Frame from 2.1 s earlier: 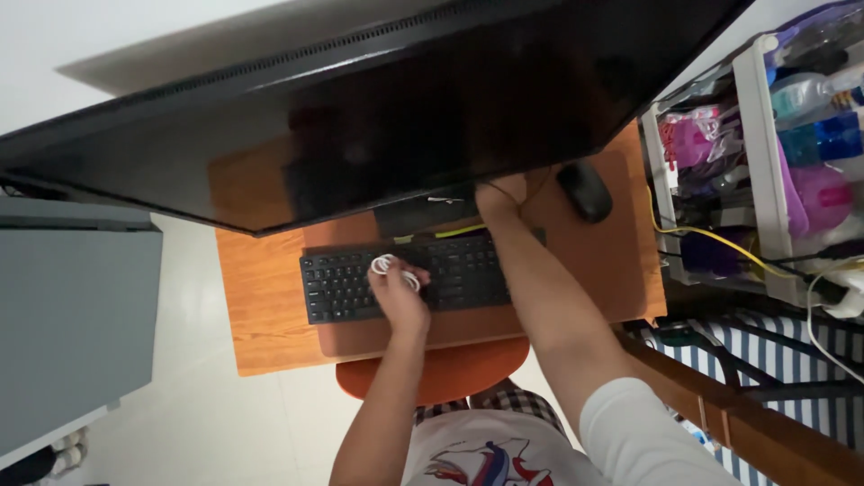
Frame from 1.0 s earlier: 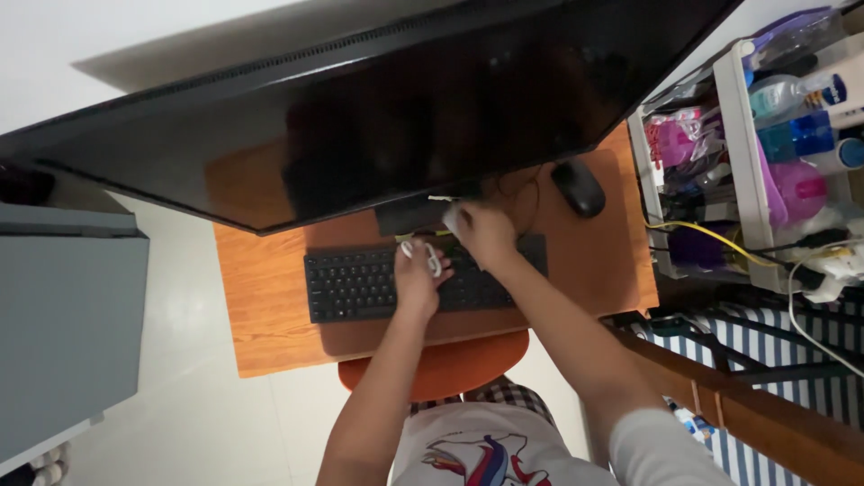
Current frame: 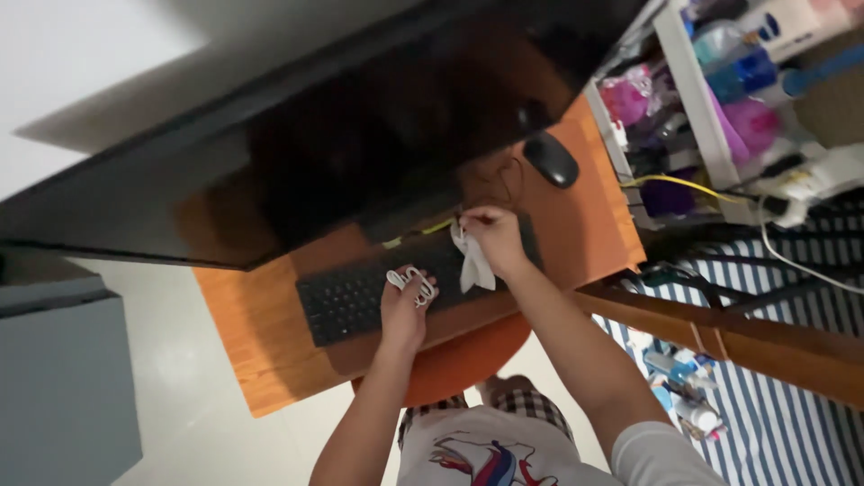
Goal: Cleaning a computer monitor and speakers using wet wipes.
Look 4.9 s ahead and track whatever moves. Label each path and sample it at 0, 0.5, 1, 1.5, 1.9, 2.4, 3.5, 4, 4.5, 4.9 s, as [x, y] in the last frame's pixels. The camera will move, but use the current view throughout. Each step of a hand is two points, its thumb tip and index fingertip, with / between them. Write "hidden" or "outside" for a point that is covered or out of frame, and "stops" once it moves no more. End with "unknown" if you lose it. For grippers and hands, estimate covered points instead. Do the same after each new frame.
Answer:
white wet wipe: [473, 261] [555, 331] [693, 438] [685, 423] [678, 411] [669, 396] [483, 178] [460, 200] [469, 182] [562, 177]
coiled white cable: [412, 283] [507, 307] [640, 373] hidden hidden hidden hidden hidden hidden hidden
small metal clip: [458, 219] [535, 272] [683, 396] hidden hidden hidden hidden hidden hidden hidden
left hand: [417, 278]/[413, 268] [511, 304]/[507, 289] [648, 383]/[645, 370] [626, 341]/[620, 326] [620, 331]/[613, 325] [641, 399]/[639, 394] [382, 249]/[372, 237] [432, 275]/[422, 253] [495, 285]/[470, 221] [494, 269]/[467, 215]
right hand: [464, 222]/[461, 219] [562, 283]/[550, 281] [706, 407]/[698, 401] [645, 355]/[644, 352] [644, 349]/[646, 344] [682, 384]/[686, 378] [436, 198]/[454, 208] [472, 218]/[469, 204] [495, 184]/[490, 177] [583, 196]/[580, 188]

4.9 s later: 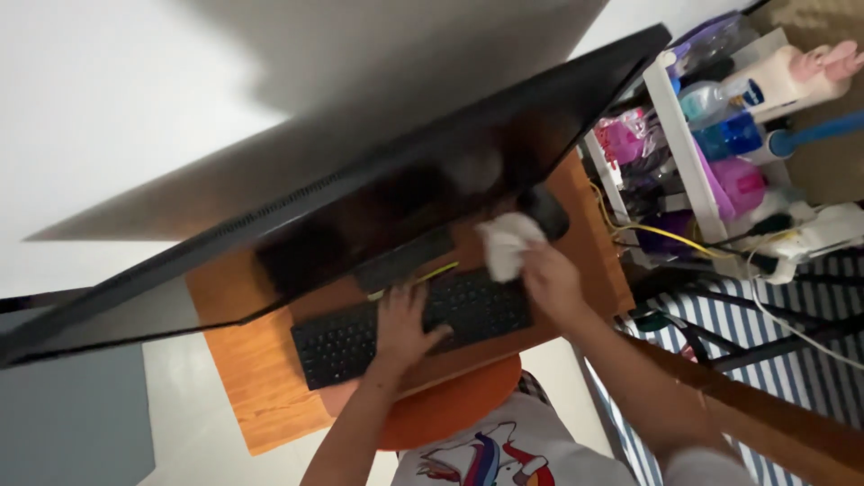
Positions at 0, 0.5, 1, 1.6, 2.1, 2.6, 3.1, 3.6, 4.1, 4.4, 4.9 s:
white wet wipe: [508, 244] [599, 163] [587, 174] [574, 187] [556, 254] [565, 230] [535, 114] [507, 122] [608, 213] [600, 270] [558, 270]
black computer monitor: [367, 219] [367, 219] [371, 208] [386, 247] [341, 300] [351, 255] [307, 243] stops
black speaker with red trim: hidden hidden hidden [496, 94] [496, 94] [496, 94] [496, 94] [483, 116] [578, 230] [571, 295] [551, 327]
yellow and black toothbrush: [417, 279] [414, 288] [208, 335] [258, 300] [283, 306] [306, 311] [326, 316] [392, 299] [396, 279] stops
left hand: [449, 328]/[421, 277] [412, 291]/[408, 282] [195, 322]/[201, 296] [183, 283]/[206, 265] [172, 286]/[195, 281] [145, 263]/[179, 264] [352, 336]/[344, 322] [423, 310]/[412, 290] [500, 283]/[504, 271] [503, 256]/[531, 259] [504, 252]/[536, 257]
right hand: [528, 261]/[524, 256] [611, 175]/[607, 179] [574, 118]/[549, 112] [624, 202]/[596, 197] [608, 237]/[583, 230] [599, 243]/[585, 238] [516, 150]/[533, 125] [487, 152]/[509, 118] [597, 233]/[608, 217] [570, 298]/[587, 280] [543, 308]/[550, 275]

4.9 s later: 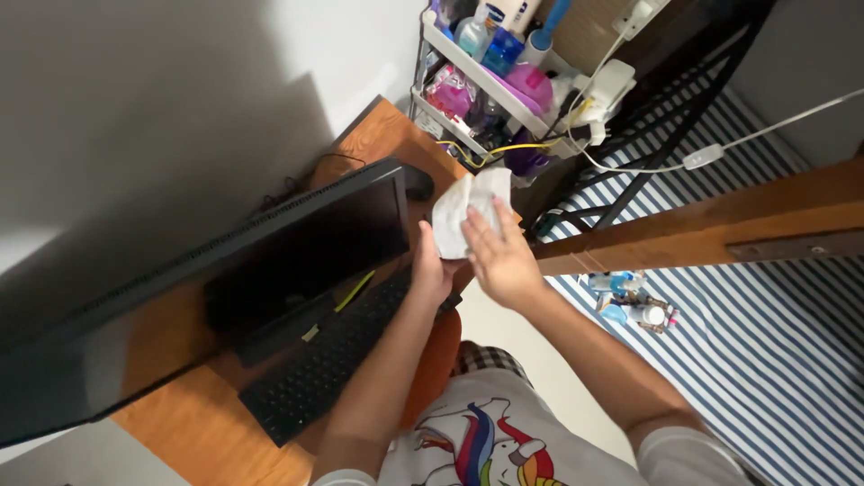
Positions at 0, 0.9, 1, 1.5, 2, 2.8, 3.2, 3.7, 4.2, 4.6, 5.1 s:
white wet wipe: [468, 209] [474, 196] [469, 194] [441, 204] [448, 205] [477, 188] [475, 194] [488, 193] [483, 131] [493, 188] [467, 98]
black speaker with red trim: [456, 246] [461, 223] [458, 222] [450, 243] [451, 246] [455, 217] [466, 232] [477, 195] [461, 205] [459, 190] [474, 199]
left hand: [421, 221]/[453, 212] [414, 217]/[430, 210] [414, 218]/[434, 213] [410, 219]/[440, 208] [415, 221]/[444, 214] [410, 227]/[440, 216] [467, 229]/[446, 223] [479, 216]/[451, 207] [487, 196]/[450, 199] [473, 187]/[440, 205] [494, 192]/[449, 197]
right hand: [473, 249]/[464, 218] [480, 181]/[465, 181] [482, 181]/[467, 187] [459, 200]/[445, 192] [453, 192]/[441, 203] [484, 183]/[459, 183] [472, 176]/[465, 173] [463, 223]/[455, 206] [490, 164]/[483, 152] [490, 191]/[473, 191] [467, 113]/[463, 101]

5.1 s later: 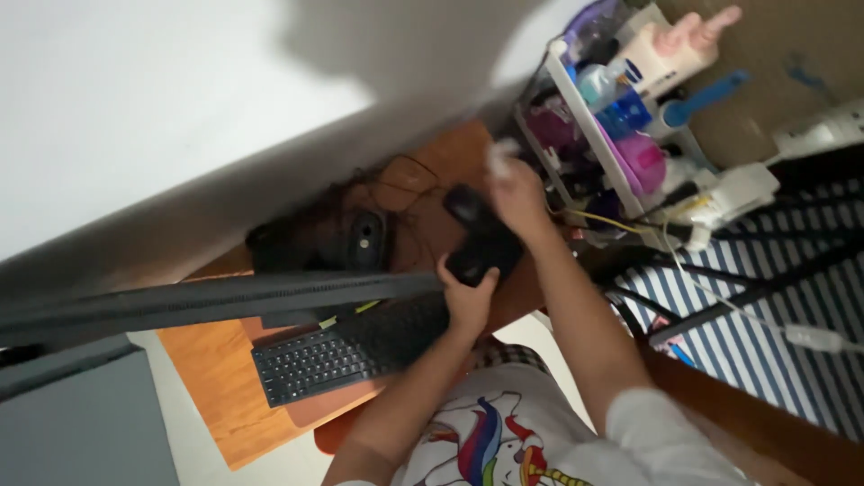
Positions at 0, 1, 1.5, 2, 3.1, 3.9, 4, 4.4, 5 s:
white wet wipe: [501, 159] [433, 173] hidden hidden [212, 225] [170, 210] [182, 196] [272, 121] [228, 205]
black speaker with red trim: [483, 252] [469, 260] [448, 256] stops
black speaker with red trim: [365, 240] [365, 240] [354, 241] [252, 208] [31, 325] [3, 309] [7, 305] [123, 239] [106, 260]
left hand: [494, 269]/[448, 253] [488, 265]/[482, 230] [508, 313]/[492, 263] [267, 330]/[150, 283] [213, 256]/[139, 189] [213, 249]/[153, 189] [209, 247]/[146, 193] [186, 188]/[183, 167] [218, 212]/[168, 152]
right hand: [495, 176]/[496, 160] [443, 168]/[429, 161] [385, 231]/[359, 220] [333, 231]/[303, 170] [237, 205]/[186, 178] [173, 223]/[145, 158] [189, 205]/[165, 156] [260, 208]/[242, 147] [234, 252]/[213, 170]

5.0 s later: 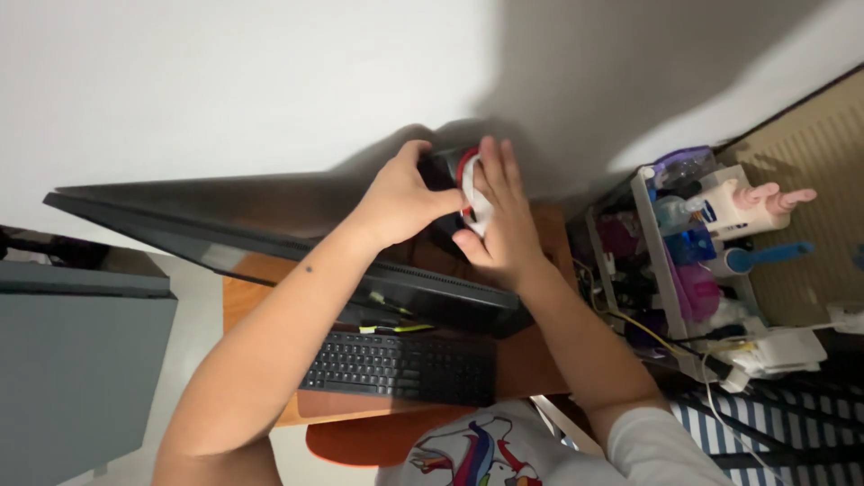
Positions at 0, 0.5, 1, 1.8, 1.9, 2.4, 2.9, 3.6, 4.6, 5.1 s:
white wet wipe: [474, 192] [471, 182] [514, 192] [465, 202] [468, 201] [485, 206] [454, 220] [521, 233] [501, 257] [448, 278]
black computer monitor: [277, 257] [277, 257] [277, 257] [277, 257] [277, 257] [277, 257] [277, 257] [277, 257] [315, 342] [328, 322]
black speaker with red trim: [452, 186] [450, 184] [470, 190] [451, 182] [449, 185] [448, 195] [439, 222] [464, 252] [459, 306] [459, 306]
left hand: [460, 194]/[422, 143] [454, 192]/[418, 142] [456, 193]/[416, 152] [449, 165]/[418, 192] [444, 161]/[420, 194] [444, 182]/[423, 209] [434, 253]/[420, 174] [435, 285]/[452, 221] [397, 401]/[346, 332] [418, 372]/[364, 317]
right hand: [461, 227]/[474, 165] [475, 220]/[467, 183] [490, 212]/[499, 175] [432, 254]/[419, 241] [441, 252]/[426, 249] [448, 247]/[444, 234] [464, 230]/[454, 217] [457, 287]/[459, 217] [513, 265]/[504, 247] [453, 291]/[446, 287]

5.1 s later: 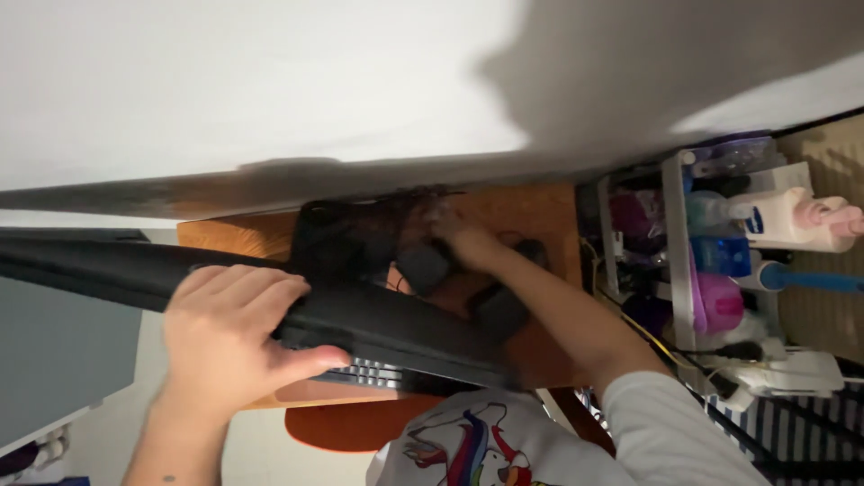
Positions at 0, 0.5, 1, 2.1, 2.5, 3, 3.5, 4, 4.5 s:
white wet wipe: [437, 215] [533, 206] [523, 272] [603, 262] [588, 284] [600, 283] [584, 282] [546, 278] hidden
black computer monitor: [243, 304] [245, 299] [411, 289] stops
black speaker with red trim: [498, 311] [498, 311] [565, 328] [622, 296] [624, 292] [645, 310] [610, 288] [576, 280] [534, 205]
left hand: [355, 351]/[298, 289] [348, 335]/[285, 281] [387, 353]/[366, 340] [537, 265]/[562, 267] [530, 258]/[562, 268] [537, 261]/[571, 269] [523, 272]/[536, 265] [513, 294]/[508, 276] [476, 367]/[473, 352]
right hand: [442, 229]/[435, 224] [558, 208]/[558, 205] [518, 305]/[525, 276] [559, 294]/[593, 257] [547, 313]/[585, 278] [613, 271]/[579, 256] [587, 282]/[576, 264] [523, 294]/[540, 236] [485, 240]/[491, 174]

